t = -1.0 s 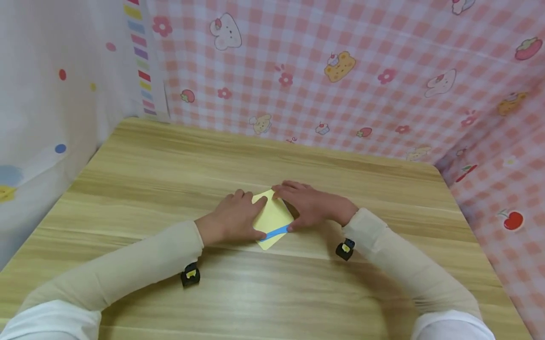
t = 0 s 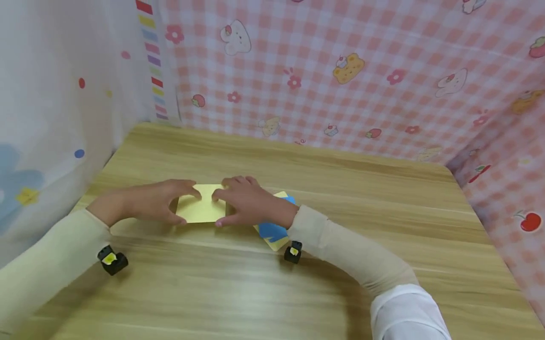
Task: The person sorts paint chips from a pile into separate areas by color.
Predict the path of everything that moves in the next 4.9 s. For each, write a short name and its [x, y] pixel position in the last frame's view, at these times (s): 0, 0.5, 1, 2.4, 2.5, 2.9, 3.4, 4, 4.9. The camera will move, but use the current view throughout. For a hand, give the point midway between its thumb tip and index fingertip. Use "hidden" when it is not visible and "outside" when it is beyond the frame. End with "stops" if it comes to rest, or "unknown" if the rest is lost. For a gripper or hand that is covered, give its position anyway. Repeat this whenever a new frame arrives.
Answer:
blue paint chip: [276, 224] [276, 224] [287, 218] [381, 233] [365, 239] stops
yellow paint chip: [279, 196] [279, 196] [279, 196] [279, 196] [279, 196] [279, 196] [281, 215] [270, 202] [202, 216]
left hand: [199, 208] [225, 198] [278, 218] [349, 231] [346, 228] [276, 203] [272, 218] [260, 203] [204, 211]
right hand: [218, 211] [248, 197] [291, 217] [363, 231] [361, 226] [312, 205] [285, 212] [277, 202] [217, 210]

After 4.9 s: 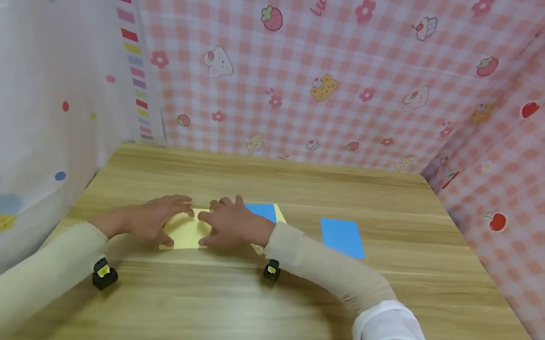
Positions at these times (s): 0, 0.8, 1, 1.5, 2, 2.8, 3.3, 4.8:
yellow paint chip: [186, 230] [184, 216] [184, 216] [184, 216] [184, 216] [184, 216] [184, 216] hidden
blue paint chip: [261, 214] [259, 222] [257, 222] [312, 198] [342, 233] [326, 231] stops
yellow paint chip: [280, 214] [280, 214] [280, 214] [280, 214] [280, 214] [266, 222] [268, 223] [182, 220]
left hand: [190, 226] [252, 223] [254, 221] [303, 203] [333, 238] [260, 219] [259, 225] [204, 201]
right hand: [203, 225] [264, 224] [264, 223] [315, 206] [343, 238] [277, 220] [275, 224] [222, 199]

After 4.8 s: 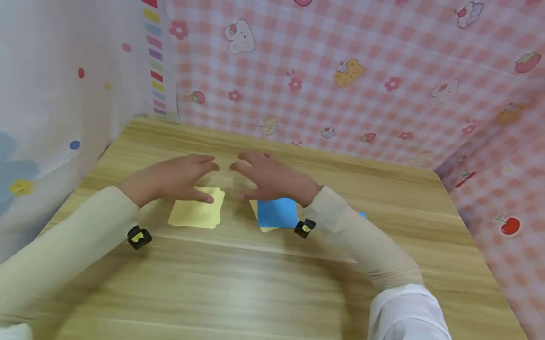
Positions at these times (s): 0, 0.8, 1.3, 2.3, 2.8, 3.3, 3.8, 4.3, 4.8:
blue paint chip: [278, 211] [284, 211] [323, 194] [352, 237] stops
yellow paint chip: [255, 211] [255, 211] [255, 211] [255, 211] [276, 212] [280, 212] [261, 188] [199, 208] [197, 198]
left hand: [218, 185] [275, 209] [308, 196] [322, 200] [264, 210] [272, 214] [252, 193] [191, 212] [266, 206]
right hand: [236, 184] [287, 211] [324, 198] [352, 211] [285, 207] [286, 209] [269, 192] [211, 210] [280, 200]

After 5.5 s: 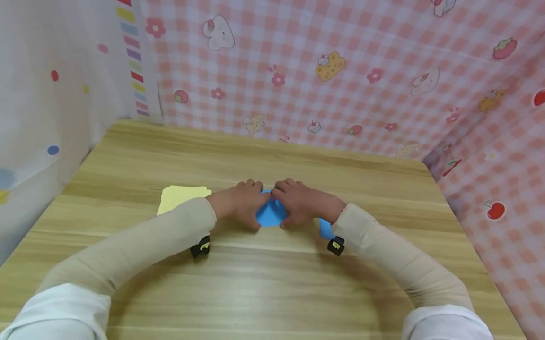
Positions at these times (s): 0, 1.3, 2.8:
blue paint chip: [272, 211] [268, 215] [313, 207]
left hand: [264, 210] [265, 210] [303, 205]
right hand: [274, 209] [269, 210] [309, 206]

